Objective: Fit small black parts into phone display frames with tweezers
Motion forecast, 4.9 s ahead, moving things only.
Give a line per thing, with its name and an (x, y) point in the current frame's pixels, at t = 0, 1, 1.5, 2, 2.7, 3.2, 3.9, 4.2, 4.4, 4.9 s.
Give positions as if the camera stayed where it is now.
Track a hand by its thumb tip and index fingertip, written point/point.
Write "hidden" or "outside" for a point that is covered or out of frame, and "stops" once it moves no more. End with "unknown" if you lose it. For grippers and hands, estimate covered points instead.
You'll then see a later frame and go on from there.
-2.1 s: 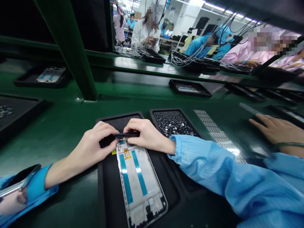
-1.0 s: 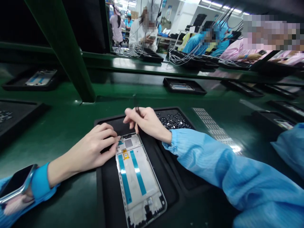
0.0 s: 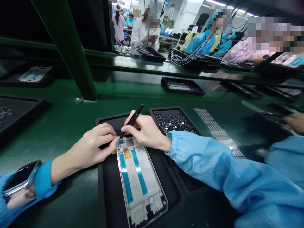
black tweezers: (133, 119) (136, 118) outside (186, 66) (156, 87) (150, 213) (187, 134) (183, 136) (187, 135) (138, 126)
black tray with phone display frame: (136, 174) (136, 174) (136, 124) (127, 78) (122, 77) stops
black tray with phone display frame: (182, 86) (182, 86) (182, 86) (177, 82) (159, 75) (112, 169) (141, 179) stops
left hand: (117, 139)/(118, 145) (133, 196)/(116, 212) (123, 150)/(120, 150) (121, 95)/(120, 91) (115, 90)/(113, 87) (105, 105)/(106, 99) (117, 115)/(116, 112) (118, 115)/(116, 112) (116, 114)/(116, 110) (136, 143)/(134, 140)
right hand: (121, 127)/(125, 127) (123, 124)/(127, 127) (256, 4)/(219, 48) (157, 83)/(161, 80) (157, 93)/(160, 90) (154, 214)/(151, 194) (181, 136)/(179, 135) (179, 138)/(179, 137) (183, 137)/(182, 137) (140, 140)/(140, 140)

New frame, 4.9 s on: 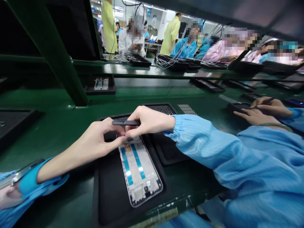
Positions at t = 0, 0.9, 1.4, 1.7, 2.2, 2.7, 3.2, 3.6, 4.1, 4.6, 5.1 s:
black tweezers: (126, 123) (124, 117) (127, 130) (128, 132) (128, 132) (128, 131) (127, 134) (124, 139) (128, 123) (139, 112) (132, 115)
left hand: (125, 137)/(124, 136) (114, 123)/(116, 125) (116, 133)/(118, 131) (117, 136)/(120, 135) (117, 136)/(121, 135) (117, 136)/(121, 135) (116, 137)/(121, 135) (118, 136)/(123, 134) (118, 137)/(125, 135) (115, 137)/(122, 135) (115, 135)/(122, 135)
right hand: (128, 135)/(129, 135) (119, 122)/(118, 122) (127, 131)/(124, 130) (127, 135)/(125, 133) (128, 135)/(126, 134) (128, 135)/(126, 133) (128, 135)/(128, 134) (127, 138)/(127, 136) (128, 132)/(125, 132) (127, 107)/(128, 124) (119, 125)/(127, 122)

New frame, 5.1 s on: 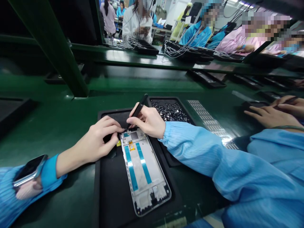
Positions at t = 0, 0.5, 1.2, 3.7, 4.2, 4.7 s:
black tweezers: (138, 111) (138, 114) (137, 114) (231, 134) (237, 127) (225, 132)
right hand: (123, 121)/(131, 118) (123, 123)/(129, 124) (123, 122)/(130, 122) (223, 137)/(204, 143) (228, 134)/(208, 140) (214, 142)/(204, 144)

